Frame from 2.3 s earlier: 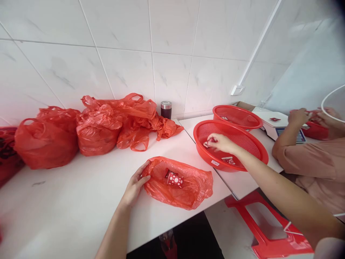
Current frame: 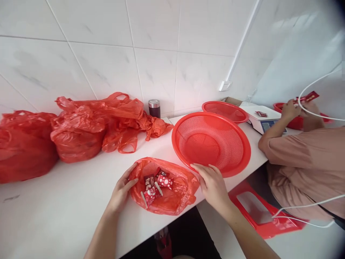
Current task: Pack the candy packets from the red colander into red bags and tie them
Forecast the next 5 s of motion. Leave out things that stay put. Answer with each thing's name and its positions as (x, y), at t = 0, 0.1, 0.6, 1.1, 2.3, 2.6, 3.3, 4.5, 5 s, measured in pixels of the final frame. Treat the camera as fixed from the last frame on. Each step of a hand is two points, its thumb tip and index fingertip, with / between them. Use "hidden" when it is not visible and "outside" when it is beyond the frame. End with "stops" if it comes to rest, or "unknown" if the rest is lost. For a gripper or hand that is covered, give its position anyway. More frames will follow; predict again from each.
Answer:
red plastic bag: (163, 187) (163, 187) (163, 185) (163, 189) (130, 170) (132, 165) (103, 215) (119, 214) (131, 188)
red plastic colander: (211, 144) (208, 144) (203, 138) stops
left hand: (137, 177)/(137, 163) (137, 177)/(137, 163) (136, 178)/(133, 175) (122, 190)/(126, 189) (63, 115)/(58, 119) (60, 152)/(50, 155) (117, 159)/(126, 158) (111, 174)/(117, 170) (100, 173)/(116, 161)
right hand: (203, 177)/(190, 165) (201, 171)/(188, 161) (190, 193)/(184, 187) (202, 171)/(193, 169) (184, 130)/(172, 130) (179, 120)/(168, 125) (100, 123)/(86, 123) (118, 155)/(110, 160) (126, 157)/(116, 153)

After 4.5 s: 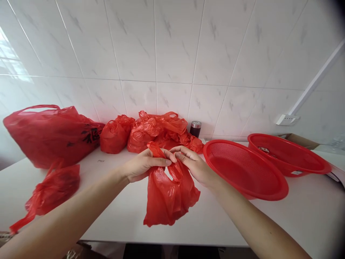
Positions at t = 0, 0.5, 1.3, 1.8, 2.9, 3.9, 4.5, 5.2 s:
red plastic bag: (170, 191) (175, 180) (165, 183) (165, 181) (166, 182) (172, 169) (174, 176) (174, 175)
left hand: (172, 162)/(175, 162) (159, 161)/(170, 158) (159, 174)/(161, 185) (159, 172)/(161, 172) (157, 171)/(158, 170) (155, 160)/(159, 160) (163, 172)/(166, 168) (166, 172)/(168, 167)
right hand: (176, 153)/(169, 155) (178, 157)/(172, 152) (179, 161)/(177, 163) (175, 166)/(173, 165) (179, 173)/(174, 166) (186, 163)/(189, 154) (181, 169)/(181, 168) (183, 166)/(186, 168)

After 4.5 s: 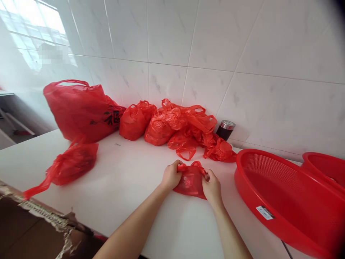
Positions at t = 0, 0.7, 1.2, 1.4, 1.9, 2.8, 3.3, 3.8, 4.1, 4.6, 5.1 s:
red plastic bag: (191, 181) (192, 180) (191, 181) (191, 181) (185, 179) (97, 161) (94, 166) (83, 156) (87, 157) (87, 161) (94, 166)
left hand: (178, 173)/(183, 169) (183, 174)/(186, 168) (187, 166)/(190, 168) (179, 160)/(180, 168) (171, 154)/(170, 147) (109, 152)/(108, 152) (89, 158)/(85, 155) (81, 146)/(75, 148) (83, 148)/(77, 146) (85, 158)/(73, 148) unknown
right hand: (201, 175)/(201, 173) (205, 171)/(208, 175) (214, 167)/(215, 175) (217, 170)/(219, 181) (218, 167)/(219, 176) (208, 172)/(211, 171) (206, 173)/(208, 172) (205, 172)/(205, 173) stops

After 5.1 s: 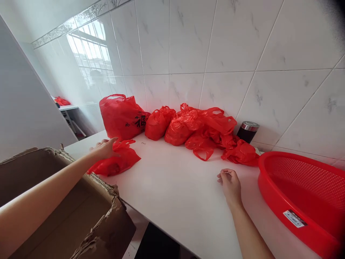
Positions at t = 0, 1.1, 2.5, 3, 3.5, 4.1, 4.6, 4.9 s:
red plastic colander: outside outside outside (244, 152) (275, 188) (298, 204) stops
right hand: (222, 171)/(222, 172) (218, 168)/(216, 165) outside outside outside (273, 180)/(265, 171) (240, 140)/(244, 140) (259, 129)/(258, 128)

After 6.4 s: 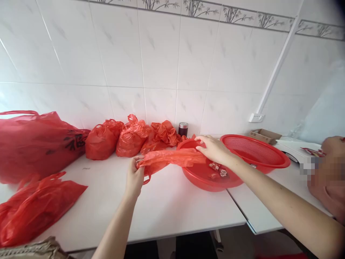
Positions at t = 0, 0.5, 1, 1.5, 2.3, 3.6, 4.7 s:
red plastic bag: (171, 158) (172, 195) (169, 215) (163, 214) (161, 199) stops
dark red candy packet: hidden hidden hidden (211, 176) (169, 187) (165, 183) (165, 183)
red patterned candy packets: (215, 166) (215, 166) (215, 166) (215, 166) (215, 166) (210, 162) (155, 174)
left hand: (146, 165)/(145, 158) (142, 182)/(144, 184) (134, 193)/(132, 180) (138, 186)/(138, 180) (149, 188)/(141, 174) (146, 192)/(140, 179) (141, 186)/(136, 177)
right hand: (198, 145)/(194, 140) (183, 209)/(171, 206) (199, 170)/(187, 165) (215, 187)/(210, 178) (175, 193)/(169, 190) (213, 170)/(209, 163) (211, 172)/(209, 167)

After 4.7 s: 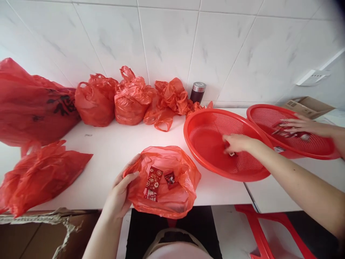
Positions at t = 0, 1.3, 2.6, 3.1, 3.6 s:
red plastic bag: (163, 181) (165, 189) (158, 166) (149, 170) (135, 176)
left hand: (140, 172)/(136, 155) (136, 180)/(135, 176) unknown
right hand: (224, 152)/(223, 145) (188, 209)/(192, 193) (222, 142)/(222, 142) (195, 155)/(195, 140) (229, 129)/(227, 134)

